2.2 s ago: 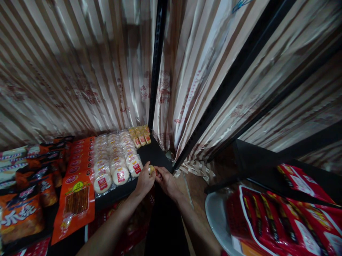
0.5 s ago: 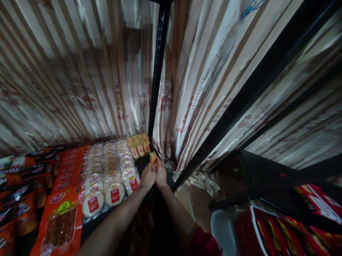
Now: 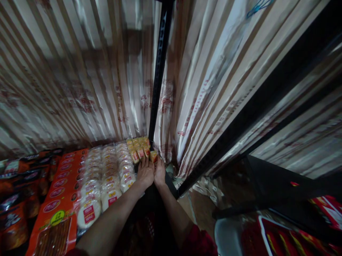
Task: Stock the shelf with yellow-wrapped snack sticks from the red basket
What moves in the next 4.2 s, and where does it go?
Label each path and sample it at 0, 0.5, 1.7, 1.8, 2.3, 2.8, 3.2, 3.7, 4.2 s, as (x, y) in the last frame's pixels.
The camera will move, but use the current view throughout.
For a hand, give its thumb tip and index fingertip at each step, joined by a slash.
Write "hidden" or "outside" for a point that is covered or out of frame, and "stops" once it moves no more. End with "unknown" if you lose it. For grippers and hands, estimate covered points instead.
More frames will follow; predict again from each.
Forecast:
yellow-wrapped snack stick: (153, 157) (153, 154) (150, 147) stops
left hand: (152, 167)/(151, 162) (146, 165)/(148, 157) (146, 165)/(148, 158) (146, 165)/(148, 158) (147, 165)/(148, 158) (148, 162)/(149, 157) (148, 163)/(150, 158) (149, 164)/(151, 158) (154, 181)/(155, 171)
right hand: (154, 163)/(157, 155) (154, 159)/(157, 152) (152, 152)/(151, 147) (152, 153)/(151, 147) (152, 157)/(150, 147) (151, 157)/(149, 147) (151, 157)/(151, 147) (152, 158)/(152, 148) (157, 173)/(152, 165)

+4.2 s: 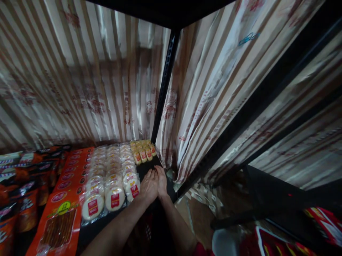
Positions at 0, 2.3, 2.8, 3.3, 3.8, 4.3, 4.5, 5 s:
yellow-wrapped snack stick: hidden hidden hidden hidden (123, 242) (124, 239) (124, 239) (130, 242)
right hand: (157, 174)/(153, 167) (132, 223)/(131, 221) (131, 230)/(128, 229) (127, 238)/(124, 229) (127, 245)/(122, 231) (131, 240)/(129, 230) (134, 240)/(132, 229) (139, 240)/(136, 230)

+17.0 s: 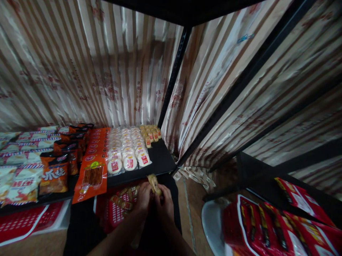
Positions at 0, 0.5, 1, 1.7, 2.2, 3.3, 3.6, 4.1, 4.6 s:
yellow-wrapped snack stick: (154, 185) (160, 174) (164, 168) (164, 158) (162, 152) (159, 144) (158, 142) (157, 140) (157, 139)
right hand: (158, 193)/(157, 186) (162, 182)/(162, 175) (166, 176)/(167, 170) (165, 163)/(167, 158) (163, 156)/(166, 150) (161, 149)/(163, 142) (160, 148)/(162, 141) (158, 146)/(161, 139) (159, 144)/(161, 138)

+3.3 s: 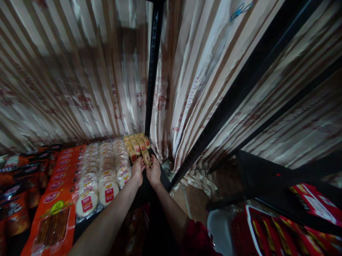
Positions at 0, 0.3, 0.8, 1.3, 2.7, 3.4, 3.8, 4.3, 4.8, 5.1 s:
left hand: (141, 158)/(143, 157) (141, 157)/(144, 155) (140, 155)/(143, 154) (139, 154)/(142, 152) (139, 157)/(141, 156) (141, 163)/(139, 155) (140, 163)/(139, 162) (142, 165)/(141, 162) (145, 162)/(143, 159) (145, 160)/(144, 156)
right hand: (149, 165)/(151, 155) (148, 162)/(150, 153) (146, 160)/(148, 150) (146, 158)/(148, 150) (147, 157)/(145, 154) (149, 156)/(143, 157) (146, 156)/(149, 144) (144, 158)/(145, 154) (145, 157)/(144, 151) (144, 156)/(144, 150)

